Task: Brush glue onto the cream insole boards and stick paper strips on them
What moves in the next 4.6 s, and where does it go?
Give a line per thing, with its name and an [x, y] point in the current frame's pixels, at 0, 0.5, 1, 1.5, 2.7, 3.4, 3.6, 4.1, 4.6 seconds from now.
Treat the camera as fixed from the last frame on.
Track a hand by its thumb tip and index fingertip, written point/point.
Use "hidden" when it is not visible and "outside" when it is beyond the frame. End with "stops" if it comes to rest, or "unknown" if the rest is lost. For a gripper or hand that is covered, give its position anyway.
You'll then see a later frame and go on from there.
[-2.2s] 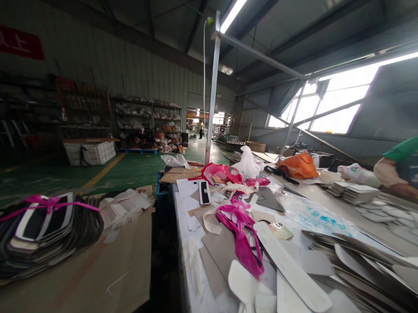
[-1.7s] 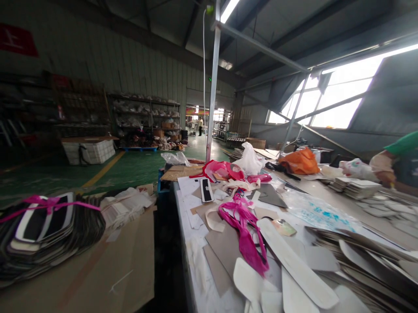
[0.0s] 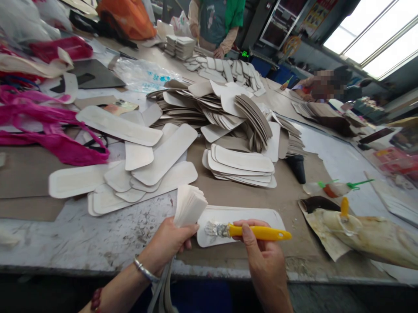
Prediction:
yellow-handled glue brush: [248, 231] [268, 234] [280, 238] [302, 236] [267, 245] [233, 240] [239, 241] [287, 264] [278, 265]
bundle of paper strips: [183, 223] [184, 222] [185, 221] [186, 220] [175, 233] [193, 240] [190, 238] [196, 250] [177, 227]
single paper strip: hidden hidden hidden hidden hidden hidden [217, 224] [262, 248] [258, 275]
left hand: [201, 225]/[195, 234] [203, 223]/[194, 237] [204, 225]/[196, 238] [208, 225]/[193, 242] [201, 232]/[201, 256] [224, 255]/[220, 256] [219, 246]/[214, 246] [222, 262]/[216, 254] [202, 228]/[196, 229]
right hand: [244, 224]/[239, 224] [263, 229]/[258, 227] [271, 232]/[264, 230] [300, 231]/[293, 228] [252, 236]/[246, 237] [208, 236]/[213, 240] [216, 230]/[219, 235] [273, 239]/[268, 239] [248, 254]/[254, 268]

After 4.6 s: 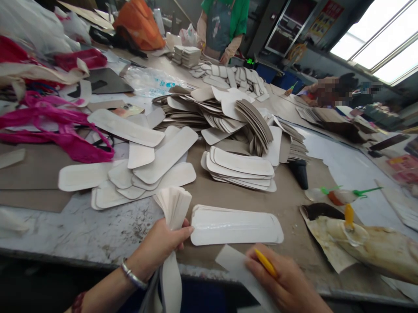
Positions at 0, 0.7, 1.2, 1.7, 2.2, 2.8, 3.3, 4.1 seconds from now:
yellow-handled glue brush: [269, 267] [221, 221] [219, 220] [279, 237] [273, 231] [294, 241] [297, 251] [294, 255]
bundle of paper strips: [172, 224] [180, 217] [181, 218] [182, 218] [181, 218] [180, 218] [168, 219] [162, 220]
cream insole board: [236, 228] [236, 228] [236, 228] [236, 228] [236, 228] [235, 233] [231, 237] [226, 240]
single paper strip: [248, 276] [231, 247] [231, 247] [232, 230] [229, 230] [234, 233] [231, 236] [226, 239]
right hand: [239, 254]/[246, 270] [213, 220]/[215, 226] [214, 223]/[217, 226] [273, 232]/[274, 239] [267, 227]/[271, 232] [280, 229]/[278, 241] [276, 237]/[278, 254] [282, 241]/[279, 259]

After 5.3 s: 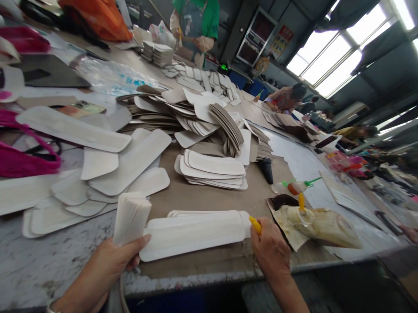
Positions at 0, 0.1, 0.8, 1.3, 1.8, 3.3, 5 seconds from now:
yellow-handled glue brush: [257, 228] [264, 228] [251, 228] [231, 222] [216, 223] [240, 240] hidden
bundle of paper strips: [129, 233] [127, 234] [112, 234] [128, 236] [158, 223] [159, 227] [141, 231]
cream insole board: [195, 235] [195, 234] [192, 234] [157, 169] stops
left hand: [154, 232]/[139, 254] [153, 232]/[139, 253] [136, 231]/[121, 254] [156, 229]/[151, 237] [169, 231]/[166, 240] [176, 233]/[166, 244] [162, 234]/[152, 255]
right hand: [253, 222]/[252, 227] [254, 220]/[254, 229] [236, 216]/[233, 225] [242, 208]/[223, 216] [209, 215]/[211, 222] [227, 232]/[227, 234] unknown

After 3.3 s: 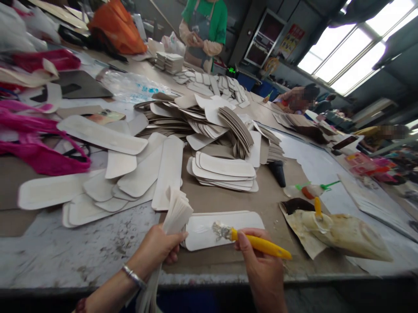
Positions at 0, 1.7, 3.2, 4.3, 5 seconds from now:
yellow-handled glue brush: [251, 241] hidden [264, 256] [206, 222] [255, 224]
bundle of paper strips: [173, 224] [158, 226] [161, 229] [172, 222] [170, 223]
single paper strip: hidden hidden [245, 270] [217, 242] [217, 230]
left hand: [189, 231]/[179, 241] [177, 231]/[168, 249] [184, 231]/[177, 229] [187, 229]/[181, 237] [189, 228]/[179, 248]

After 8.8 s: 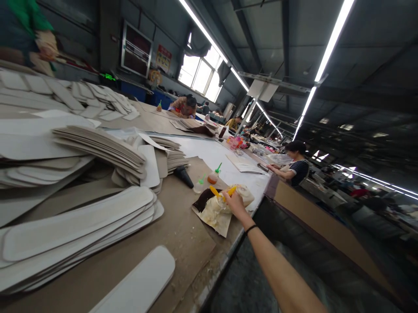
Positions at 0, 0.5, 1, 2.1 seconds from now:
yellow-handled glue brush: [229, 193] [233, 195] [237, 210] outside
right hand: [223, 190]/[225, 190] [227, 192]/[229, 194] [233, 199]/[230, 199] outside

